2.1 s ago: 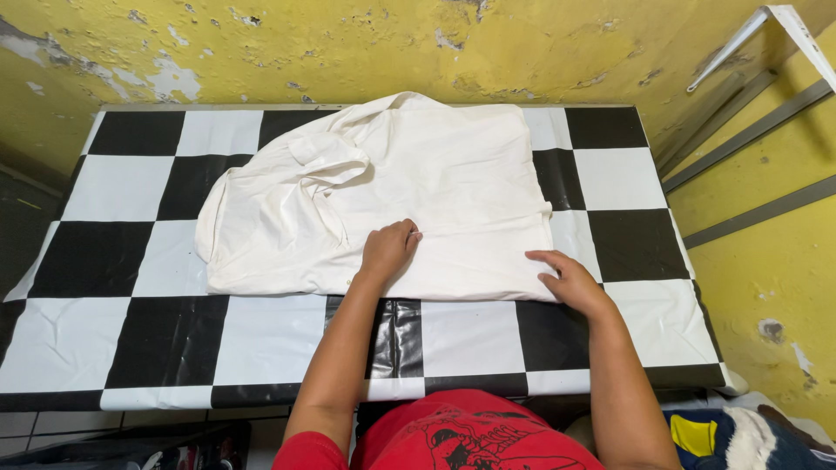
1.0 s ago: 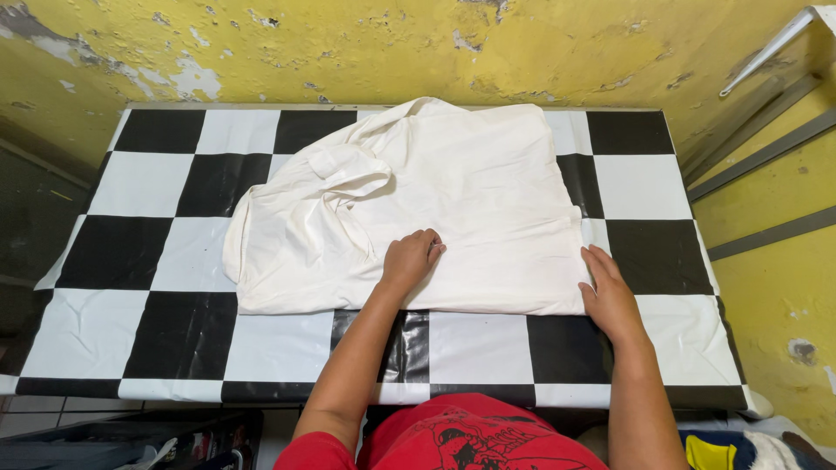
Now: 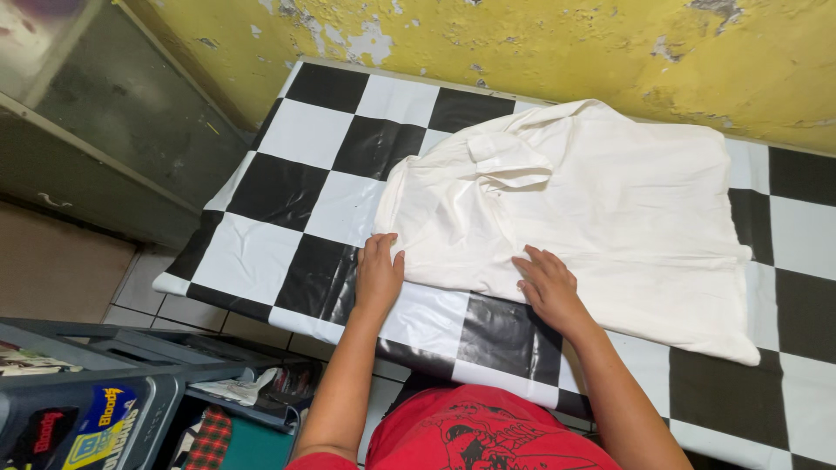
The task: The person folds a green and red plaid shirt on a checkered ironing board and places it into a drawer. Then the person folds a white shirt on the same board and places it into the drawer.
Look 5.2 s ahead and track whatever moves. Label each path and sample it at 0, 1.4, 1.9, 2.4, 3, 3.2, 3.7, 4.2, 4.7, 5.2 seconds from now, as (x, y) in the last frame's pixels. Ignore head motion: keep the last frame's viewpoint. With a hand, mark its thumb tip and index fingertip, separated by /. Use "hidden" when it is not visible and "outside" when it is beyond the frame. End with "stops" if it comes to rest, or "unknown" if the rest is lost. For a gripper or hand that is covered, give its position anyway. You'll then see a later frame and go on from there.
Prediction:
left hand: (403, 255)/(395, 239) (404, 241)/(397, 241) (473, 268)/(479, 237) (471, 279)/(478, 253) (470, 277)/(475, 246) (469, 266)/(462, 232) (427, 221)/(420, 208) (435, 226)/(438, 219) (427, 228)/(425, 214) (447, 229)/(445, 225)
right hand: (522, 285)/(516, 262) (539, 278)/(529, 262) (488, 282)/(482, 264) (541, 170)/(531, 149) (578, 183)/(589, 182) (583, 175)/(595, 172) (548, 276)/(539, 278) (501, 232)/(498, 226) (519, 237)/(516, 227) (553, 259)/(552, 255)

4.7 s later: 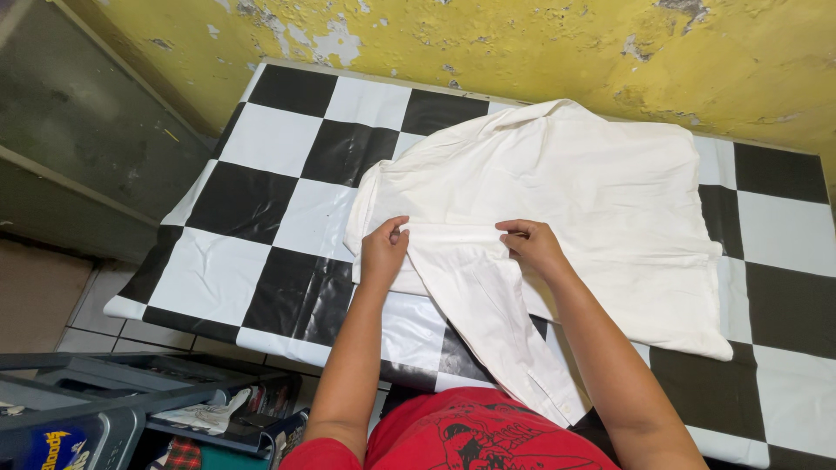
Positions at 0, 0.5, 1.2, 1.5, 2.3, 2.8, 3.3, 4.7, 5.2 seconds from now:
left hand: (408, 233)/(406, 219) (430, 235)/(428, 230) (490, 277)/(494, 249) (499, 254)/(507, 238) (514, 367)/(520, 364) (507, 330)/(522, 293) (484, 408)/(537, 381) (471, 225)/(461, 227) (471, 210)/(462, 206)
right hand: (502, 239)/(498, 229) (537, 260)/(536, 256) (535, 343)/(543, 334) (531, 339)/(541, 332) (569, 299)/(565, 294) (538, 330)/(533, 324) (548, 322)/(541, 316) (621, 279)/(620, 258) (615, 290)/(613, 272)

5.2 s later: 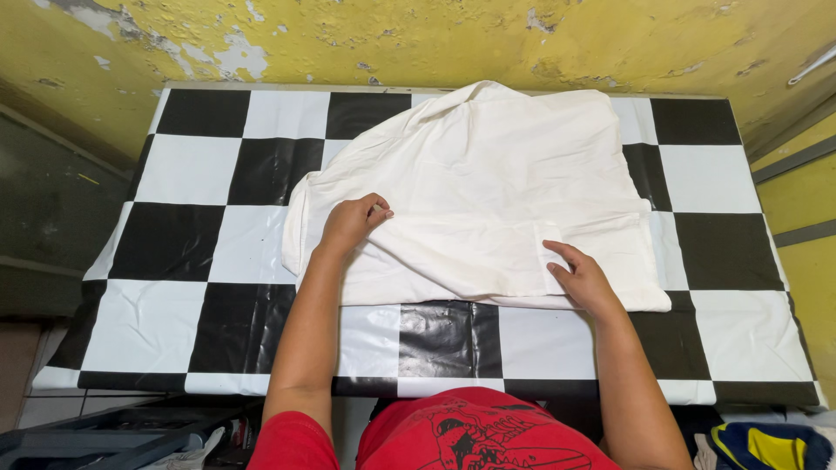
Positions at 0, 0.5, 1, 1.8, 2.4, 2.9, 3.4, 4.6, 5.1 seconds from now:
white long-sleeved shirt: (475, 208) (475, 207) (477, 211) (465, 218) (459, 223) (459, 222) (453, 217) (472, 211) (472, 211)
left hand: (392, 215)/(384, 213) (459, 247)/(462, 217) (467, 267)/(461, 233) (331, 252)/(304, 221) (321, 239)/(302, 218) (327, 233)/(322, 230) (338, 235)/(335, 213) (449, 276)/(449, 241) (508, 285)/(507, 248)
right hand: (552, 266)/(548, 247) (527, 258)/(525, 233) (483, 268)/(488, 236) (363, 242)/(353, 237) (363, 230)/(342, 229) (358, 250)/(347, 242) (363, 259)/(353, 236) (464, 271)/(469, 238) (507, 273)/(521, 239)

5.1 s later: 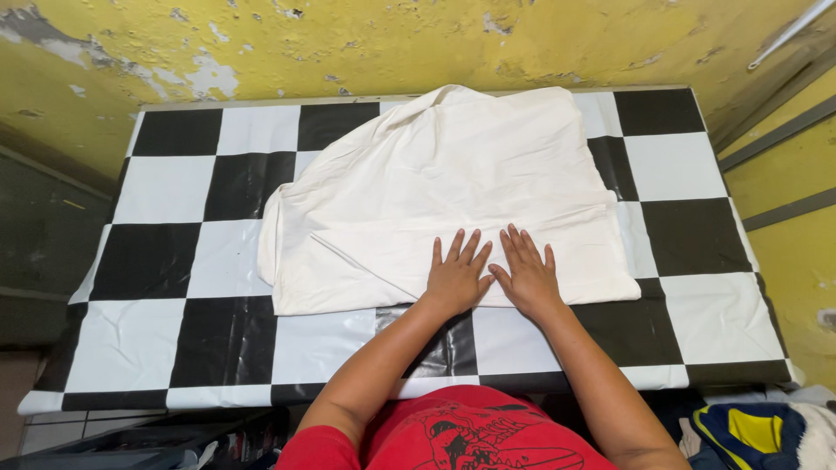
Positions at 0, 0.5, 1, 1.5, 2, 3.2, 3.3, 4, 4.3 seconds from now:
white long-sleeved shirt: (447, 209) (447, 209) (456, 205) (457, 206) (463, 242) (462, 226) (461, 227) (461, 245) (463, 245)
left hand: (493, 279)/(490, 243) (512, 276)/(513, 242) (498, 302)/(497, 249) (432, 295)/(467, 266) (463, 340)/(473, 307) (444, 142)/(450, 118) (440, 134)/(446, 113) (442, 150)/(447, 143) (453, 191)/(463, 188)
right hand: (491, 267)/(503, 233) (548, 247)/(562, 219) (519, 305)/(501, 270) (535, 288)/(494, 275) (531, 317)/(507, 310) (491, 142)/(481, 117) (500, 138)/(483, 108) (537, 140)/(532, 135) (568, 194)/(559, 190)

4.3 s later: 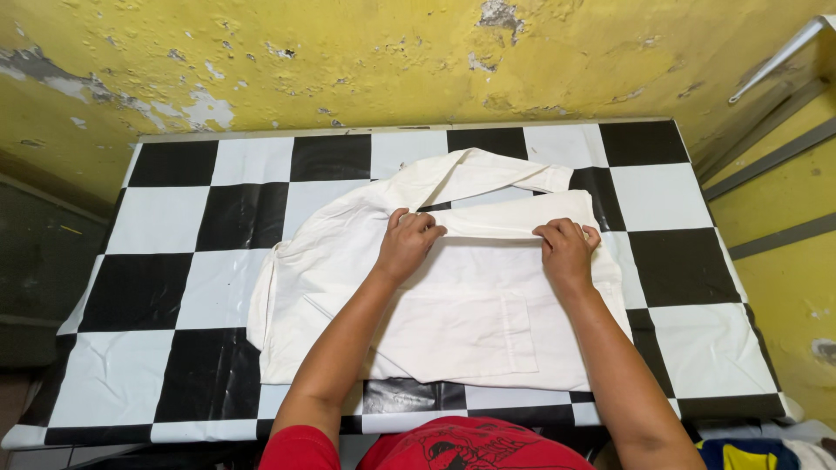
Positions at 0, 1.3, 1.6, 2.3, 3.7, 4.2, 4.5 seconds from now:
white long-sleeved shirt: (444, 287) (442, 287) (445, 291) (450, 288) (440, 301) (437, 305) (423, 307)
left hand: (432, 235)/(442, 232) (495, 301)/(495, 268) (440, 287)/(433, 255) (420, 280)/(408, 254) (254, 242)/(257, 231) (280, 217)/(299, 218) (282, 244)/(289, 234)
right hand: (546, 238)/(536, 235) (521, 286)/(527, 261) (469, 246)/(465, 228) (455, 198)/(457, 186) (349, 252)/(346, 239) (338, 227)/(327, 227) (339, 212)/(320, 211)

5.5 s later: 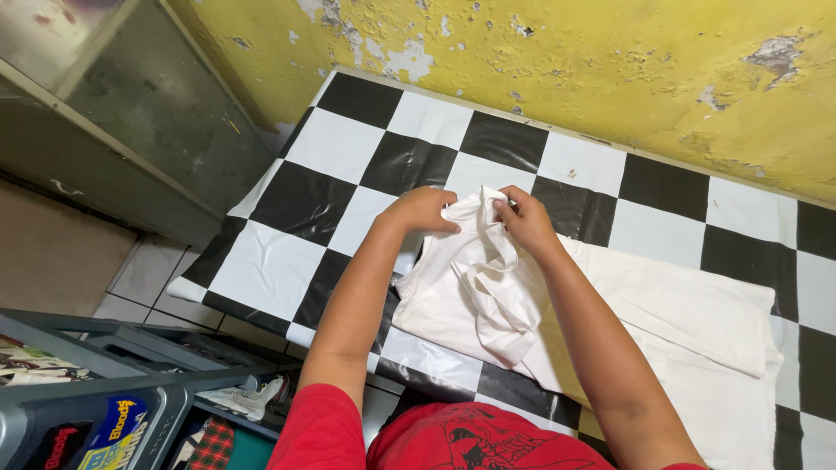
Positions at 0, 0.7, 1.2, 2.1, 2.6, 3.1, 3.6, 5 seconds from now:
left hand: (456, 232)/(451, 211) (437, 217)/(436, 201) (434, 236)/(425, 206) (456, 204)/(448, 197) (462, 211)/(466, 196) (453, 213)/(462, 200) (447, 223)/(454, 200) (577, 301)/(578, 257)
right hand: (495, 203)/(494, 202) (483, 238)/(493, 220) (493, 245)/(490, 237) (512, 251)/(502, 228) (560, 304)/(548, 282) (565, 291)/(552, 282) (512, 264)/(515, 237) (614, 282)/(617, 260)

